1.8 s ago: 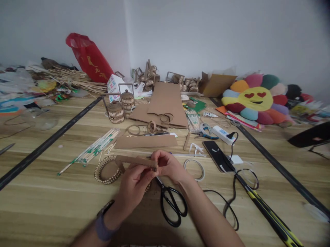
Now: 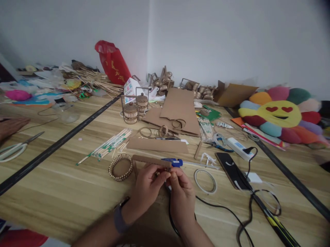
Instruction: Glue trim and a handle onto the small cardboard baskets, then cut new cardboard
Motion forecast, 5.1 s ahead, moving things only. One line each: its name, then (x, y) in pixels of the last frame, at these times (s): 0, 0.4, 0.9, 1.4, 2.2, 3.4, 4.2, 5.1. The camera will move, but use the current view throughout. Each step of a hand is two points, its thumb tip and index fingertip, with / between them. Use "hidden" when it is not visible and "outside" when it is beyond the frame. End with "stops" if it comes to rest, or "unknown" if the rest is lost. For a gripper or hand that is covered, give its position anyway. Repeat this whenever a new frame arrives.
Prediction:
small cardboard basket with handle: (147, 169) (151, 170) (159, 187) (159, 186) (160, 187) (158, 189) (154, 173) (144, 180)
left hand: (169, 170)/(169, 171) (167, 171)/(167, 171) (166, 171)/(167, 171) (166, 171)/(167, 172) (165, 171)/(166, 171) (166, 173)/(168, 172) (166, 174)/(169, 173) (162, 179)/(167, 171)
right hand: (172, 172)/(166, 175) (168, 176)/(170, 176) (171, 173)/(169, 172) (173, 169)/(170, 179) (169, 174)/(166, 176) (165, 175)/(171, 177) (169, 172)/(168, 172) (170, 166)/(170, 172)

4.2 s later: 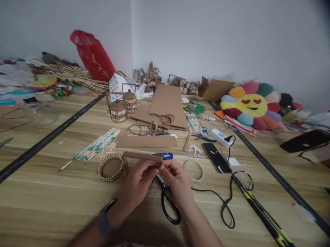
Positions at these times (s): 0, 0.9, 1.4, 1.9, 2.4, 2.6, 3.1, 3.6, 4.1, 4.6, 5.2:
small cardboard basket with handle: (144, 168) (135, 177) (140, 185) (135, 186) (136, 185) (138, 185) (142, 184) (142, 183) (143, 177) (142, 174) (143, 179)
round cardboard basket tray with stick trim: (111, 167) (111, 167) (111, 167) (111, 167) (111, 167) (111, 167) (111, 167) (111, 167) (111, 167) (111, 167) (141, 176)
left hand: (157, 168)/(159, 166) (153, 173)/(157, 165) (115, 171)/(127, 167) (125, 154)/(120, 171) (124, 152)/(119, 168) (119, 145)/(125, 154) (169, 164)/(156, 175) (163, 160)/(151, 172) (145, 134)/(138, 140) (101, 182)/(108, 178) (130, 195)/(135, 195)
right hand: (159, 166)/(159, 166) (160, 160)/(160, 165) (156, 164)/(163, 173) (157, 155)/(154, 170) (160, 158)/(156, 168) (163, 161)/(159, 168) (164, 164)/(159, 164) (162, 162)/(160, 163) (156, 164)/(158, 169) (155, 160)/(156, 164) (155, 160)/(154, 164)

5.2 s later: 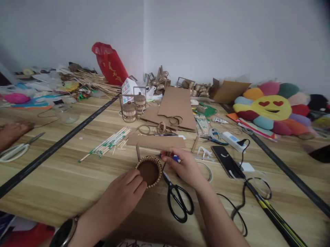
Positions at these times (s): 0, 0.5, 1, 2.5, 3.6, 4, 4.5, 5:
small cardboard basket with handle: (152, 173) (153, 171) (153, 171) (153, 170) (130, 117) (131, 122) stops
round cardboard basket tray with stick trim: (149, 171) (152, 165) (152, 164) (153, 162) (128, 109) (130, 115) stops
left hand: (139, 187)/(143, 189) (140, 179)/(147, 179) (143, 176)/(150, 171) (145, 166)/(154, 159) (123, 93)/(127, 92) (125, 100)/(129, 98) (124, 103)/(127, 97) (127, 103)/(129, 103)
right hand: (163, 156)/(162, 160) (164, 155)/(164, 160) (163, 156)/(162, 158) (162, 156)/(161, 158) (162, 159)/(159, 156) (160, 164)/(156, 159) (157, 169)/(152, 164) (156, 170)/(152, 165)

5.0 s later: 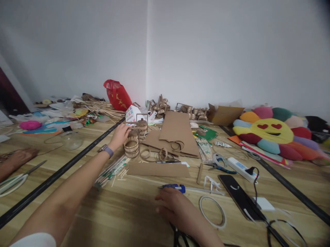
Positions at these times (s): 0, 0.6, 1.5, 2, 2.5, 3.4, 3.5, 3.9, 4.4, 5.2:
small cardboard basket with handle: (131, 149) (133, 148) (139, 148) stops
round cardboard basket tray with stick trim: (131, 143) (132, 141) (139, 142) stops
long narrow cardboard strip: (158, 169) (153, 171) (164, 182) (173, 181) (170, 178) stops
long cardboard sheet with curved cutouts: (176, 128) (176, 128) (176, 128) (176, 128) (176, 123) (177, 116) (177, 117) (179, 125) stops
wide folded cardboard sheet: (163, 144) (163, 144) (163, 144) (167, 144) (165, 135) (170, 129) (170, 130) (170, 138) (172, 142) (170, 142)
left hand: (130, 131)/(132, 130) (131, 124)/(133, 123) (139, 130)/(141, 129) (155, 194)/(161, 181) (151, 183)/(161, 181) (150, 183)/(162, 179) (150, 183)/(162, 179) (155, 182)/(161, 178) (162, 166)/(165, 159) (163, 174)/(165, 170)
right hand: (158, 209)/(153, 202) (148, 167)/(149, 165) (155, 173)/(153, 173) (180, 159)/(181, 154) (183, 142)/(185, 139) (189, 127)/(191, 126) (189, 129)/(191, 128) (189, 142)/(189, 140) (191, 165)/(191, 146) (192, 153)/(193, 149)

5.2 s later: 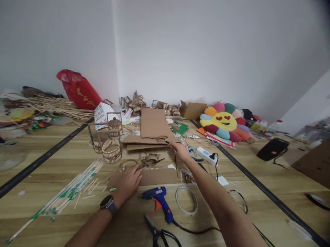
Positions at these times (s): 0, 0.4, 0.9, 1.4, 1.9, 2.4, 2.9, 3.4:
long cardboard sheet with curved cutouts: (155, 124) (153, 124) (151, 126) (151, 126) (151, 126) (151, 126) (152, 125) (153, 118)
wide folded cardboard sheet: (146, 141) (147, 141) (146, 144) (146, 144) (146, 144) (146, 144) (147, 143) (148, 131)
rectangular cardboard sheet: (148, 148) (149, 151) (158, 170) (158, 170) (151, 170) (155, 158) (151, 158) (151, 158)
left hand: (140, 176)/(143, 170) (133, 153)/(135, 154) (170, 177)/(170, 172) (166, 181)/(166, 175) (145, 180)/(144, 178) (131, 166)/(129, 166) (132, 182)/(130, 185) (133, 185)/(138, 183)
right hand: (168, 148)/(168, 145) (177, 151)/(172, 149) (198, 166)/(188, 158) (195, 167)/(186, 161) (178, 169)/(169, 162) (165, 163)/(160, 157) (152, 151)/(152, 146) (166, 136)/(165, 136)

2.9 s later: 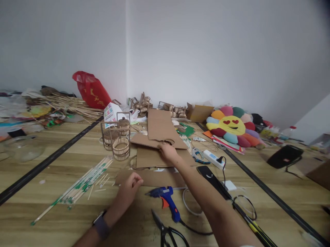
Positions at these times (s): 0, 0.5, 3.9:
blue hot glue gun: (166, 196) (166, 196) (173, 172)
long cardboard sheet with curved cutouts: (161, 126) (162, 119) (163, 129)
wide folded cardboard sheet: (155, 143) (157, 131) (163, 151)
rectangular cardboard sheet: (158, 158) (158, 158) (148, 231)
left hand: (141, 179)/(139, 182) (140, 183)/(145, 182) (107, 222)/(111, 211)
right hand: (159, 151)/(159, 146) (173, 137)/(173, 137) (179, 193)/(174, 185)

